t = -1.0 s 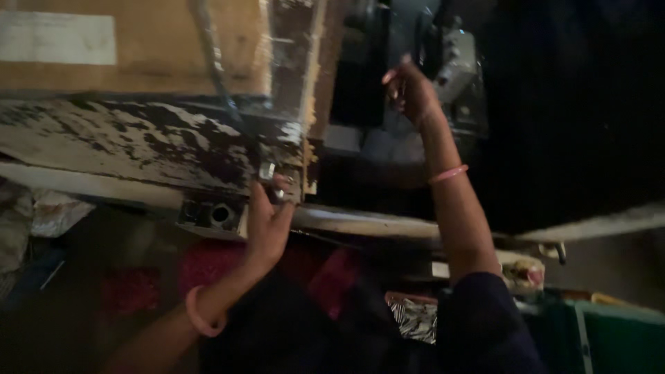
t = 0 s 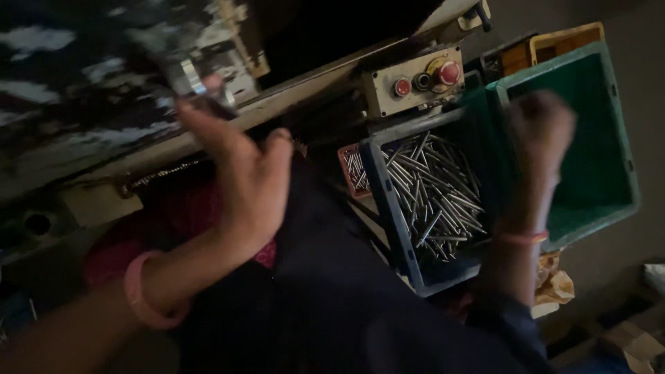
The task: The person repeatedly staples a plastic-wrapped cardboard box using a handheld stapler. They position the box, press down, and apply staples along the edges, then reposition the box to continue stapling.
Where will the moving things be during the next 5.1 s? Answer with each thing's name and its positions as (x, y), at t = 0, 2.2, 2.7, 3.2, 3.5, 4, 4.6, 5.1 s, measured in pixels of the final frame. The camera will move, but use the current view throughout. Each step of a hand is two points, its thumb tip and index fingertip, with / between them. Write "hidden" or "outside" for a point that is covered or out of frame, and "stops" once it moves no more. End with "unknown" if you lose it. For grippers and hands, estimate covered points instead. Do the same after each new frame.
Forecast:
sliding machine door with plastic-wrapped cardboard cover: (73, 62) outside stops

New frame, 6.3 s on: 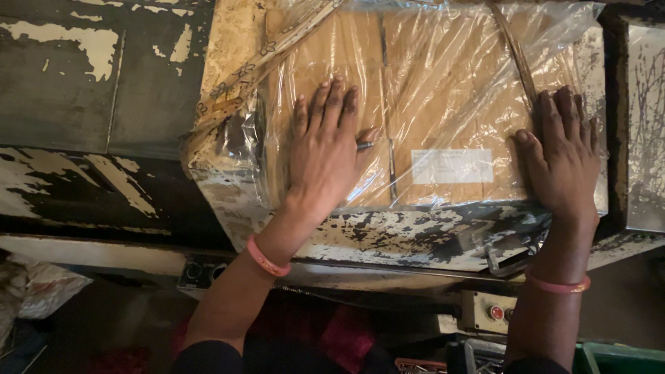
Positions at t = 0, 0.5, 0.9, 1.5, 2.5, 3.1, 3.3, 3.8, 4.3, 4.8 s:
sliding machine door with plastic-wrapped cardboard cover: (408, 157) (408, 157) (408, 157) (408, 157) (408, 157) (408, 157) (408, 157) (408, 157) (364, 144) (340, 129)
steel pin: (365, 145) (362, 144) (360, 145) (362, 141) (361, 140) (363, 140) (362, 142) (476, 258) (581, 289) (566, 278)
left hand: (368, 135)/(348, 88) (373, 139)/(348, 87) (372, 139)/(348, 87) (371, 140)/(351, 83) (374, 133)/(350, 85) (375, 126)/(353, 82) (373, 131)/(357, 84) (512, 261)/(516, 230) (520, 279)/(511, 256) (499, 256)/(483, 256)
right hand: (523, 131)/(548, 91) (523, 130)/(549, 92) (523, 132)/(548, 93) (523, 132)/(549, 91) (527, 132)/(553, 91) (531, 133)/(559, 93) (535, 147)/(566, 107) (488, 267)/(494, 240) (585, 291)/(585, 286) (589, 288)/(577, 275)

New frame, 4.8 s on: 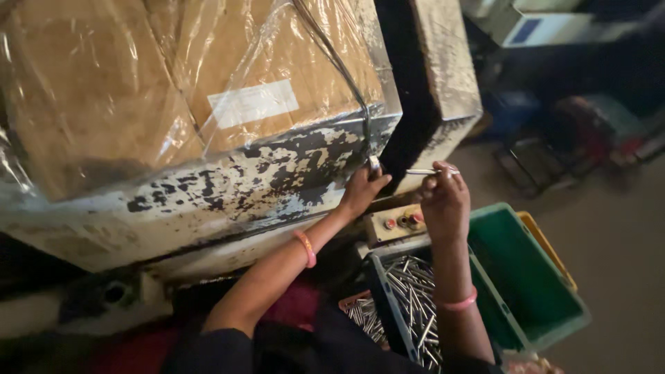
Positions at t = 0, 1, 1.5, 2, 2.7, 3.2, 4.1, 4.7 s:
sliding machine door with plastic-wrapped cardboard cover: (208, 108) outside outside outside outside outside outside outside
steel pin: (430, 171) (255, 96) hidden hidden hidden hidden hidden hidden
steel pin: hidden hidden (237, 58) (234, 63) hidden hidden hidden (249, 117)
left hand: (387, 176)/(375, 181) (216, 242)/(218, 256) (222, 247)/(222, 249) (222, 252)/(223, 256) (102, 274)/(94, 274) (133, 338)/(134, 342) (117, 310)/(104, 329) (191, 242)/(172, 223)
right hand: (446, 172)/(436, 166) (246, 90)/(245, 88) (249, 50)/(249, 52) (248, 46)/(238, 55) (230, 64)/(225, 74) (242, 60)/(237, 66) (233, 56)/(236, 70) (240, 87)/(229, 102)

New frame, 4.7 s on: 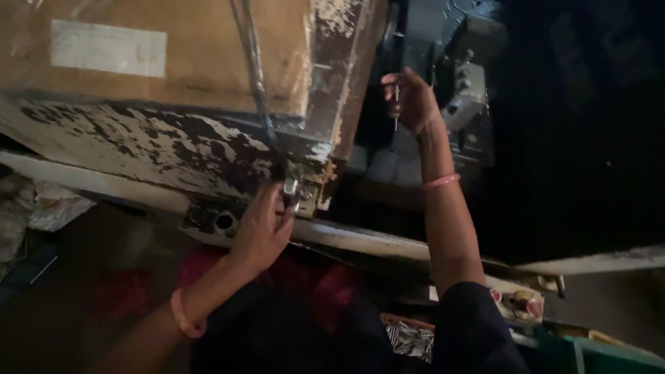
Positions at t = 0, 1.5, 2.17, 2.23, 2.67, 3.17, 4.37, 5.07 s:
sliding machine door with plastic-wrapped cardboard cover: (99, 57) (420, 160) (456, 127) stops
left hand: (289, 211)/(282, 185) (528, 265)/(519, 206) (539, 230)/(590, 209) (519, 204)/(567, 186) unknown
right hand: (406, 72)/(386, 83) (514, 273)/(519, 275) (650, 250)/(648, 247) (637, 223)/(635, 220) unknown

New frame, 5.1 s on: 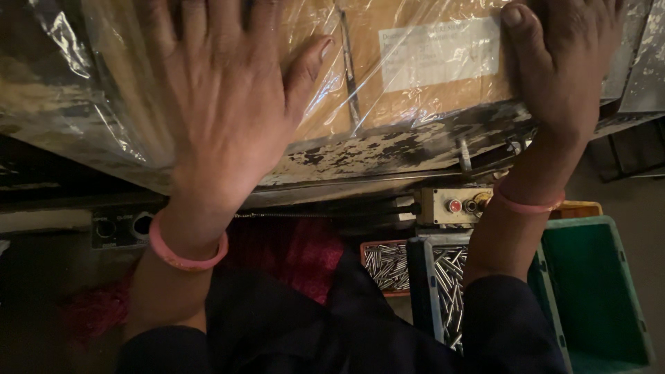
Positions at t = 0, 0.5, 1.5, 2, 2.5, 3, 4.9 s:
right hand: (524, 41)/(535, 8) (519, 32)/(533, 5) (521, 41)/(527, 15) (519, 34)/(529, 6) (515, 33)/outside (514, 31)/outside unknown

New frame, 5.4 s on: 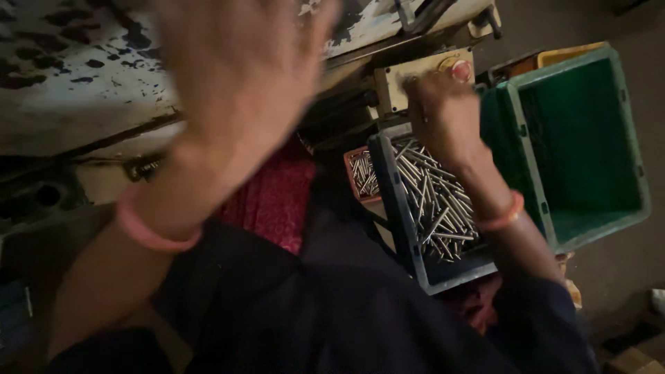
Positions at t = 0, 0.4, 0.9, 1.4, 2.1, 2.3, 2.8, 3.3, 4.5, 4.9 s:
sliding machine door with plastic-wrapped cardboard cover: (125, 47) (125, 47) outside outside outside outside outside outside outside outside
steel pin: hidden hidden (457, 129) (367, 64) outside outside hidden hidden hidden hidden
left hand: (340, 35)/outside (458, 48)/outside (497, 4)/(468, 9) (242, 52)/(233, 72) (162, 118)/(169, 129) (172, 121)/(177, 129) (176, 127)/(177, 129) (178, 131)/(181, 128) (116, 208)/(115, 210) (84, 199)/(73, 201)
right hand: (416, 98)/(414, 96) (417, 157)/(414, 144) (456, 132)/(456, 124) (373, 60)/(362, 56) outside outside outside outside outside outside

